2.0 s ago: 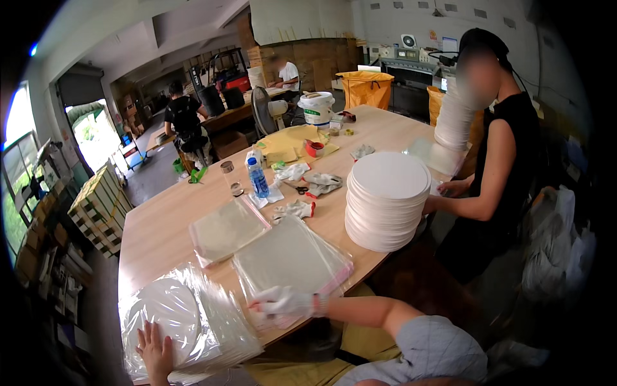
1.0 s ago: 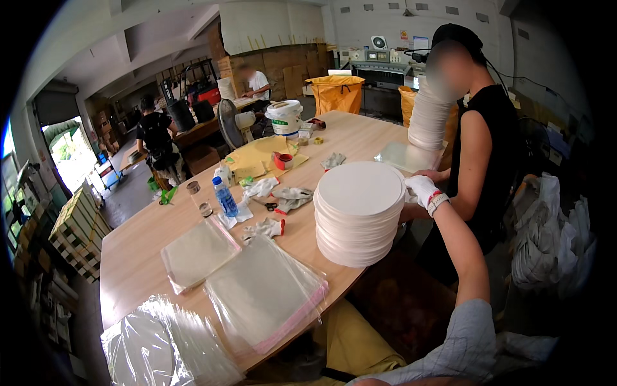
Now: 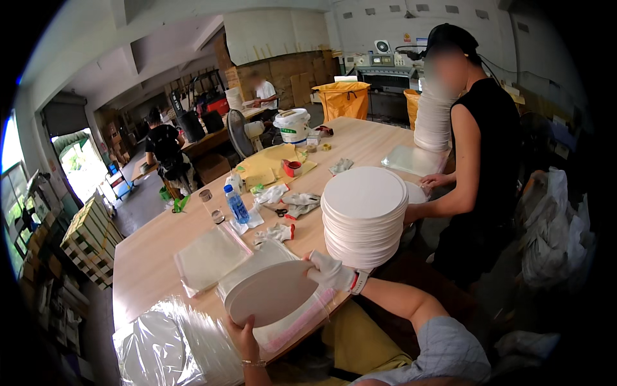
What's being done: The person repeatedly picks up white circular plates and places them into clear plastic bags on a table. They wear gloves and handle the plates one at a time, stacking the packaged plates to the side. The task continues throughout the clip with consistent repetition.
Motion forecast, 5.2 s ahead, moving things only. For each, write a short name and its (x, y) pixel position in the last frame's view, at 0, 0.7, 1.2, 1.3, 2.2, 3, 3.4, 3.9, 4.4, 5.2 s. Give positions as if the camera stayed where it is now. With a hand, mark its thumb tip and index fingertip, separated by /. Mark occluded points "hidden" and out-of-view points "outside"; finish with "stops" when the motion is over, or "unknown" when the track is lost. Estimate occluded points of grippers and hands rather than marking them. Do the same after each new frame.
white round plate: (273, 292) (317, 281) (326, 335) (312, 332) (306, 305) (278, 296) (279, 296) (278, 300) (280, 300) (289, 301)
clear plastic bag: (270, 280) (270, 280) (265, 294) (264, 297) (268, 298) (260, 294) (262, 295) (265, 294) (273, 288) (272, 279)
left hand: (256, 317)/(238, 306) (270, 327)/(255, 311) (270, 318)/(270, 318) (269, 322)/(269, 320) (325, 329)/(326, 326) (296, 357)/(299, 353) (292, 358)/(304, 354) (285, 366)/(297, 360) (278, 368)/(292, 364) (282, 359)/(284, 360)
right hand: (309, 271)/(302, 261) (364, 276)/(360, 275) (366, 318)/(359, 320) (350, 319)/(345, 319) (341, 316)/(339, 312) (333, 317)/(328, 320) (322, 322)/(321, 319) (354, 307)/(356, 307) (353, 303)/(346, 291) (346, 296)/(347, 295)

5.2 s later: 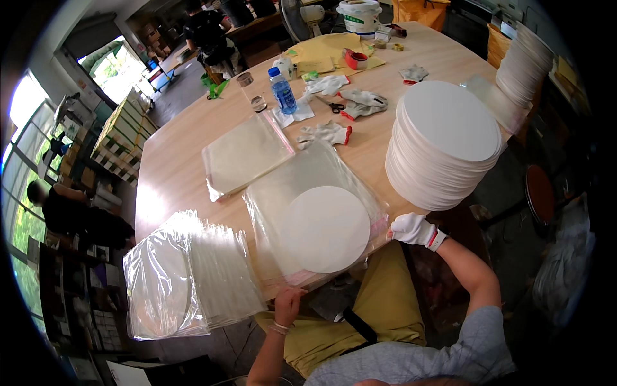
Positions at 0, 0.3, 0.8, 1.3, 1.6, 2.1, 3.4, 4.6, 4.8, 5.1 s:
white round plate: (326, 229) (328, 234) (329, 234) (329, 233) (326, 238) (278, 239) hidden (159, 279) stops
clear plastic bag: (313, 212) (314, 215) (315, 216) (316, 214) (313, 214) (276, 216) hidden (170, 272) stops
left hand: (300, 292)/(302, 292) (292, 286)/(297, 292) (290, 280)/(288, 286) (317, 278)/(324, 279) (315, 274)/(322, 274) (250, 315)/(260, 304) unknown
right hand: (391, 235)/(391, 234) (385, 227)/(388, 228) (384, 227)/(389, 229) (391, 236)/(389, 241) (388, 233)/(385, 230) (342, 252)/(332, 236) (233, 255)/(232, 254) (502, 145)/(501, 147) (502, 146)/(500, 150) (501, 138)/(500, 143)

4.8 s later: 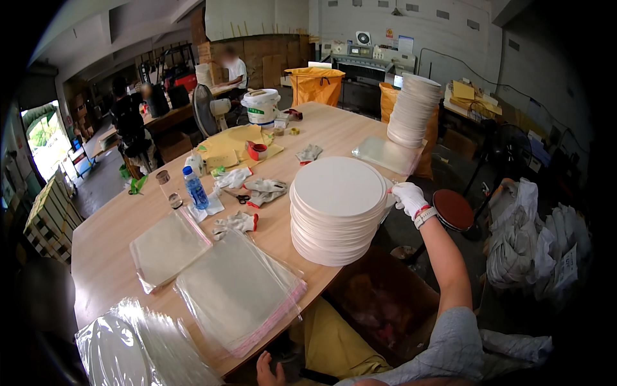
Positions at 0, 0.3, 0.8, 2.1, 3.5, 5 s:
white round plate: (340, 186) (340, 184) (339, 177) (274, 283) (274, 304) (255, 293)
left hand: (278, 362)/(268, 351) (280, 365)/(272, 356) (284, 369)/(274, 359) (232, 322)/(222, 314) (283, 319)/(281, 316) (258, 364)/(270, 359)
right hand: (391, 190)/(391, 194) (389, 185)/(390, 189) (376, 171)/(374, 168) (325, 281)/(320, 279) (310, 316)/(307, 310) (319, 317)/(321, 315)

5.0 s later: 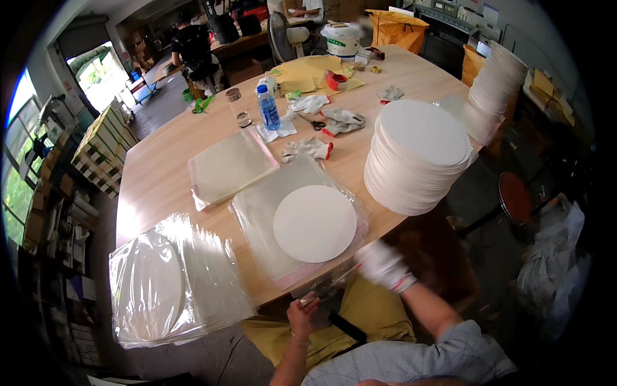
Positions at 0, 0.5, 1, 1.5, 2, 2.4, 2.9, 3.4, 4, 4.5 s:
white round plate: (314, 224) (316, 223) (323, 222) (326, 232) (326, 233) (325, 234) (329, 242) (251, 252) (139, 293) (140, 288)
clear plastic bag: (299, 222) (301, 222) (308, 217) (309, 218) (305, 217) (304, 223) (308, 224) (247, 243) (138, 307) (146, 287)
left hand: (296, 299)/(309, 297) (289, 300)/(304, 299) (298, 294)/(298, 289) (288, 280)/(290, 288) (307, 275)/(295, 264) (315, 294)/(318, 292) (320, 279)/(324, 276) (238, 319)/(236, 302) (165, 298)/(149, 280) (163, 324)/(135, 306)
right hand: (373, 265)/(375, 263) (392, 255)/(392, 238) (379, 248)/(381, 247) (374, 231)/(383, 235) (373, 230)/(380, 231) (379, 239)/(379, 245) (380, 235)/(379, 229) (327, 257)/(316, 244) (200, 284)/(193, 279) (447, 184)/(450, 187)

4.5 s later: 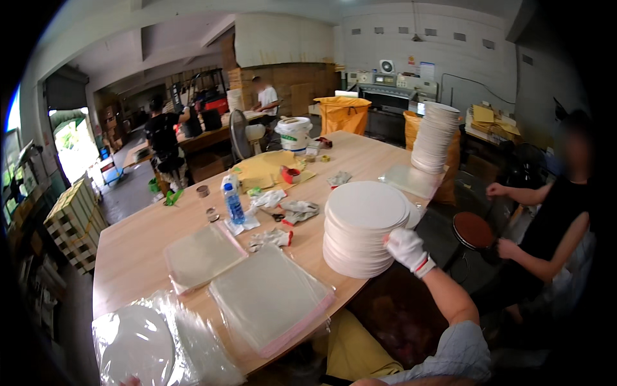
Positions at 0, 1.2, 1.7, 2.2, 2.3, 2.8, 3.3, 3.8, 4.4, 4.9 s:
white round plate: (367, 204) (360, 204) (363, 203) (362, 204) (362, 204) (360, 198) (314, 210) (270, 302) (300, 286) (342, 340)
left hand: (156, 384)/(128, 366) outside outside outside outside outside (264, 331)/(251, 316) (250, 321)/(235, 314) (269, 333)/(261, 324) (276, 328)/(272, 327)
right hand: (385, 240)/(389, 242) (405, 202)/(403, 206) (409, 211)/(404, 217) (409, 210)/(405, 214) (410, 208)/(406, 212) (392, 192)/(390, 193) (365, 217)/(359, 206) (308, 292)/(303, 281) (347, 285)/(342, 283) (384, 324)/(375, 324)

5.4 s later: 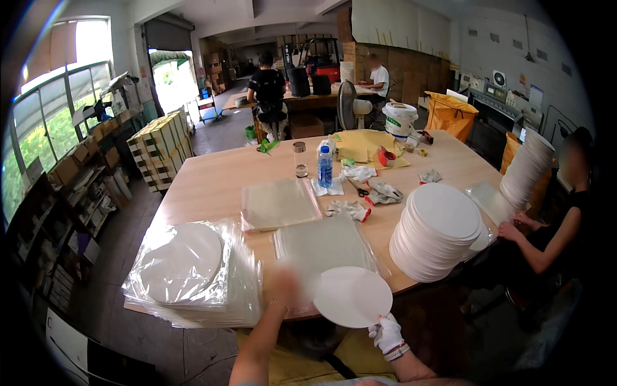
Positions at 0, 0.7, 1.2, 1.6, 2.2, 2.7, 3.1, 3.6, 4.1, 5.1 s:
white round plate: (353, 296) (350, 287) (343, 269) (343, 270) (342, 271) (342, 272) (335, 274) (341, 276) (342, 283) (345, 287)
clear plastic bag: (323, 261) (325, 266) (331, 269) (330, 270) (328, 268) (331, 268) (324, 270) (330, 266) (328, 267) (330, 272)
left hand: (299, 277)/(295, 273) (346, 308)/(345, 305) (341, 327)/(341, 324) (318, 331)/(320, 326) (304, 329)/(315, 330) (298, 328)/(312, 330) (288, 330)/(293, 327) (304, 323)/(303, 323) (301, 310)/(296, 316) (313, 326)/(321, 326)
right hand: (379, 316)/(376, 311) (371, 314)/(371, 308) (357, 300)/(355, 300) (365, 312)/(354, 313) (314, 334)/(315, 330) (445, 336)/(450, 323) (381, 303)/(384, 302) (390, 300)/(390, 300) (384, 288)/(391, 294) (388, 301)/(388, 304)

